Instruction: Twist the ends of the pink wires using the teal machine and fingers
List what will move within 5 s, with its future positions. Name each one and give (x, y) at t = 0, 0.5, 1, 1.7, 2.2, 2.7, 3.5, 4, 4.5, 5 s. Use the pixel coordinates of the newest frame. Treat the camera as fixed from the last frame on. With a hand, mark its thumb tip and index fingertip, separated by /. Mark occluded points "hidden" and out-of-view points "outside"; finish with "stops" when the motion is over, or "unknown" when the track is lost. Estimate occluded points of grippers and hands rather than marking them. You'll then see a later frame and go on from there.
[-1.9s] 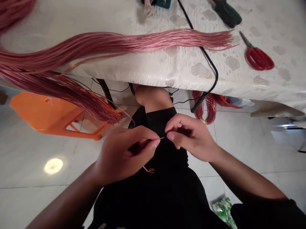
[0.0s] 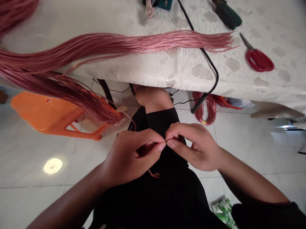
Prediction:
single pink wire: (153, 146) (155, 151) (150, 146) (154, 150) (157, 147) (152, 149) (150, 151) (151, 148) (146, 142) (146, 135)
left hand: (158, 142)/(161, 149) (159, 149)/(162, 153) (156, 143)/(158, 148) (159, 146)/(159, 155) (157, 147)/(157, 158) (157, 144)/(159, 149) (154, 147)/(155, 155) (156, 144)/(158, 150) (152, 139)/(153, 146) (155, 132)/(155, 138)
right hand: (170, 142)/(170, 146) (169, 149)/(172, 150) (170, 143)/(168, 137) (165, 145)/(169, 149) (170, 144)/(173, 147) (166, 148)/(163, 141) (170, 139)/(174, 144) (165, 148)/(165, 151) (173, 123)/(177, 131) (170, 140)/(173, 142)

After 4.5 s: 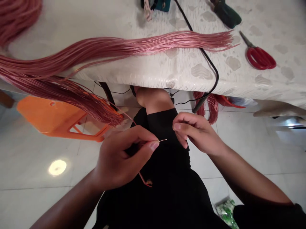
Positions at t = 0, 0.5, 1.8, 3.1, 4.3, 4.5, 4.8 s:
single pink wire: (146, 144) (146, 136) (151, 139) (155, 128) (161, 127) (156, 133) (150, 143)
left hand: (152, 140)/(154, 147) (156, 133)/(156, 139) (167, 126)/(170, 131) (166, 130)/(166, 131) (159, 134)/(161, 137) (156, 132)/(153, 137) (152, 136)/(155, 139)
right hand: (173, 124)/(178, 131) (170, 141)/(174, 142) (155, 148)/(151, 150) (169, 130)/(163, 126) (163, 131)/(161, 136) (158, 138)/(157, 145) (157, 145)/(153, 151)

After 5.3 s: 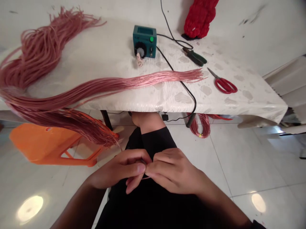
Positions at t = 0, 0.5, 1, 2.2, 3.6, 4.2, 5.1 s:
single pink wire: (145, 170) (148, 155) (146, 154) (145, 157) (147, 159) (146, 160) (131, 126)
left hand: (147, 166)/(148, 172) (144, 154)/(147, 154) (141, 155)/(144, 158) (145, 160)/(147, 165) (144, 164)/(147, 169) (149, 157)/(144, 164) (129, 116)/(129, 124)
right hand: (148, 171)/(149, 175) (151, 155)/(149, 160) (152, 155)/(150, 161) (151, 160)/(151, 167) (152, 162)/(151, 169) (151, 157)/(150, 162) (151, 110)/(146, 111)

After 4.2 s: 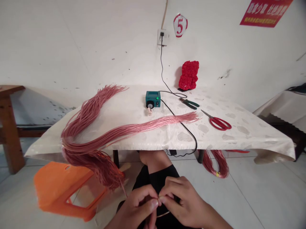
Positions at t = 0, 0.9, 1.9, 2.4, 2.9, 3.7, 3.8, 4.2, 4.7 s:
single pink wire: (158, 201) (145, 165) (130, 123) (141, 126) (142, 127) stops
left hand: (160, 197)/(156, 208) (143, 155)/(143, 163) (141, 108)/(141, 110) (152, 118)/(151, 122) stops
right hand: (162, 197)/(162, 202) (160, 150)/(157, 151) (153, 111)/(146, 108) (151, 111)/(147, 111) stops

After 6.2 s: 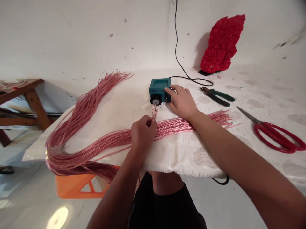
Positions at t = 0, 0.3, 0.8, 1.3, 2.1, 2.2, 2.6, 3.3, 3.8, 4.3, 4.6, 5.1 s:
single pink wire: (146, 132) (146, 132) (145, 136) (144, 154) (150, 223) outside outside outside outside outside outside outside
left hand: (153, 120)/(154, 124) (153, 120)/(154, 125) (152, 126)/(152, 132) (149, 146)/(151, 153) (149, 211)/(153, 216) (149, 220)/(153, 226) outside outside outside outside outside outside
right hand: (172, 101)/(166, 89) (172, 102)/(166, 90) (173, 101)/(166, 90) (174, 101)/(168, 91) (169, 190)/(163, 191) (171, 212)/(163, 215) outside outside outside outside outside outside

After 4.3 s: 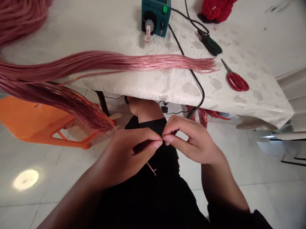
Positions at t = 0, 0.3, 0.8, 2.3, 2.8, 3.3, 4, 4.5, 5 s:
single pink wire: (149, 146) (150, 147) (149, 148) (150, 143) (145, 143) (144, 147) (143, 146) (143, 147) (142, 149)
left hand: (156, 140)/(161, 146) (156, 142)/(160, 148) (156, 143)/(161, 148) (146, 139)/(160, 144) (155, 140)/(156, 141) (155, 149)/(153, 156) (153, 145)/(153, 151) (154, 147)/(154, 153) (154, 147)/(145, 158)
right hand: (165, 139)/(166, 143) (166, 141)/(167, 143) (175, 135)/(175, 139) (160, 140)/(161, 145) (155, 146)/(157, 149) (157, 147)/(158, 150) (164, 143)/(163, 141) (164, 143)/(163, 145) (158, 152)/(152, 149)

